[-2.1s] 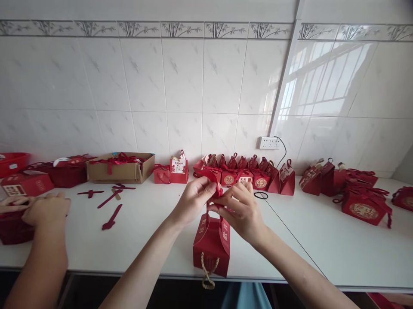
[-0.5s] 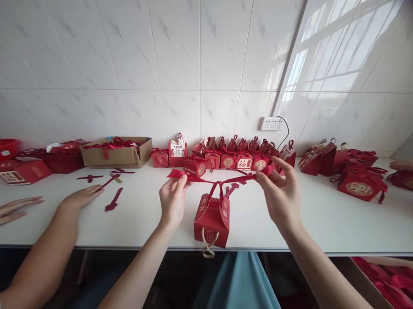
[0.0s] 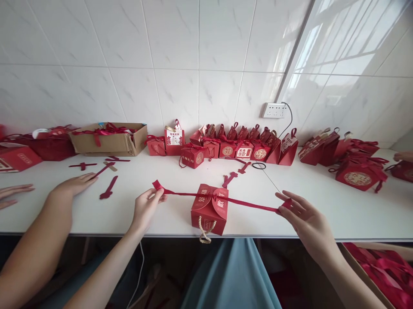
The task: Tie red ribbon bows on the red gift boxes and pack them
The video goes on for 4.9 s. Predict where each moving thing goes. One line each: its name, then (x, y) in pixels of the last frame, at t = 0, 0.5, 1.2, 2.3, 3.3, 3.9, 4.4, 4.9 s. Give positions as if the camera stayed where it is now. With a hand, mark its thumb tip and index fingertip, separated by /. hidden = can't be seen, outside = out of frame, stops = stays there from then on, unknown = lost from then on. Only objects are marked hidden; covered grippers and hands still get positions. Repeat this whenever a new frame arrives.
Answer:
red gift box with gold rope handles: (210, 209) (210, 210) (209, 211) (210, 219) stops
red satin ribbon: (213, 197) (212, 199) (208, 203) (210, 194) (204, 194) (207, 194) (208, 196) (209, 198)
left hand: (165, 190)/(162, 193) (198, 197)/(192, 209) (189, 203)/(179, 222) (195, 204)/(195, 206) (204, 185)/(206, 187) (204, 197)/(203, 200) (209, 196)/(212, 203) (205, 193)/(211, 201)
right hand: (280, 206)/(280, 193) (228, 194)/(226, 206) (234, 204)/(239, 207) (214, 189)/(208, 190) (206, 196)/(209, 186) (213, 194)/(215, 189) (212, 192)/(212, 192) (213, 202)/(214, 203)

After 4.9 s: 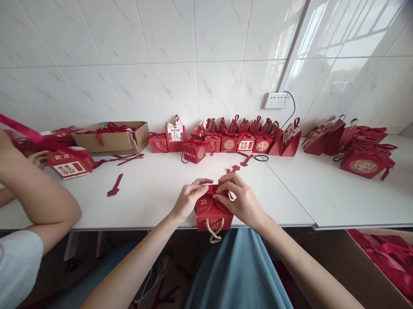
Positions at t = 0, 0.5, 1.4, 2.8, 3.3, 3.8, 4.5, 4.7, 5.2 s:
red satin ribbon: (212, 191) (214, 189) (211, 194) (213, 196) (213, 196) (213, 197) (220, 195) (220, 194) (215, 196)
left hand: (208, 186)/(214, 194) (203, 186)/(206, 197) (199, 198)/(199, 205) (200, 198)/(195, 206) (199, 197)/(192, 197) (197, 199)/(187, 203) (212, 198)/(218, 199) (212, 199)/(218, 199) (200, 193)/(200, 187)
right hand: (216, 194)/(217, 195) (227, 188)/(224, 191) (217, 195)/(230, 207) (225, 195)/(234, 205) (228, 196)/(234, 206) (230, 197)/(238, 207) (226, 177)/(227, 184) (215, 175)/(218, 181) (230, 180)/(237, 198)

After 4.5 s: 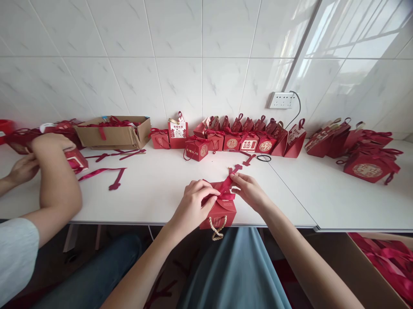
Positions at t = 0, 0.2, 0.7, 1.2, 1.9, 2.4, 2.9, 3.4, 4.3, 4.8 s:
red gift box with gold rope handles: (217, 209) (218, 209) (217, 208) (218, 207) (217, 205) (223, 205) (224, 205) (225, 205) (238, 211) (241, 213)
red satin ribbon: (223, 193) (223, 192) (218, 193) (218, 196) (216, 193) (224, 191) (224, 193) (224, 197) (246, 214) (249, 216)
left hand: (215, 196)/(221, 197) (214, 196)/(221, 197) (203, 190)/(202, 185) (201, 196)/(195, 206) (191, 186)/(197, 186) (184, 190)/(189, 200) (213, 211)/(209, 226) (198, 199)/(199, 206) (264, 246)/(267, 249) (269, 253)/(273, 260)
right hand: (229, 175)/(230, 183) (218, 172)/(221, 179) (233, 178)/(239, 197) (234, 197)/(241, 209) (230, 216)/(239, 208) (249, 203)/(250, 187) (230, 221)/(240, 178) (229, 227)/(243, 181) (243, 231)/(278, 193) (247, 233)/(284, 196)

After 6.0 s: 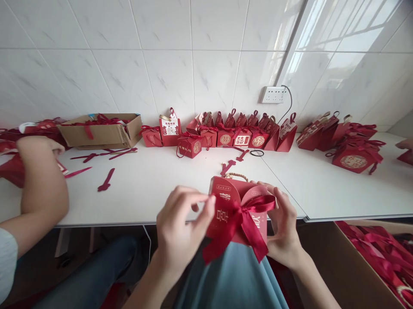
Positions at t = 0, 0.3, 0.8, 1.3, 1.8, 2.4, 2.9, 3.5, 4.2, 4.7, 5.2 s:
red gift box with gold rope handles: (237, 212) (267, 176) (289, 163) (280, 168) (257, 180) (292, 184) (278, 193) (274, 202) (282, 210) (334, 191) hidden
red satin ribbon: (241, 213) (313, 187) (290, 183) (273, 180) (259, 178) (323, 184) (287, 191) (284, 208) (294, 218) hidden hidden
left hand: (210, 201)/(211, 206) (210, 184)/(208, 189) (217, 190)/(216, 196) (217, 191)/(216, 198) (217, 192)/(217, 197) (217, 192)/(216, 196) (237, 181)/(241, 183) (278, 228)/(289, 234) (273, 224)/(284, 230) (223, 186)/(221, 190) (223, 191)/(222, 197)
right hand: (241, 230)/(279, 190) (287, 197)/(290, 159) (299, 165)/(265, 161) (302, 167)/(260, 165) (255, 200)/(287, 167) (310, 192)/(303, 175) (277, 219)/(309, 181) (281, 216)/(307, 192) (287, 225)/(326, 202) (356, 193)/(302, 184) unknown

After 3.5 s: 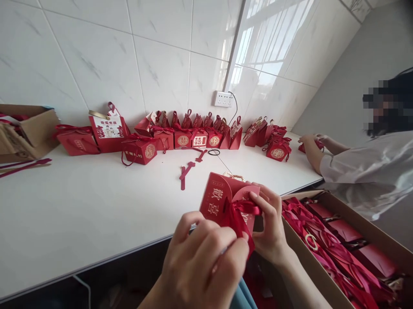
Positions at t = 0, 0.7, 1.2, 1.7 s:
red gift box with gold rope handles: (229, 206) (235, 213) (270, 184) hidden
red satin ribbon: (237, 210) (246, 218) hidden hidden
left hand: (233, 237)/(243, 242) (228, 234)/(237, 240) (182, 194)/(181, 199) (183, 200)/(183, 206)
right hand: (236, 216)/(253, 191) (242, 224)/(267, 199) (283, 182)/(250, 180) unknown

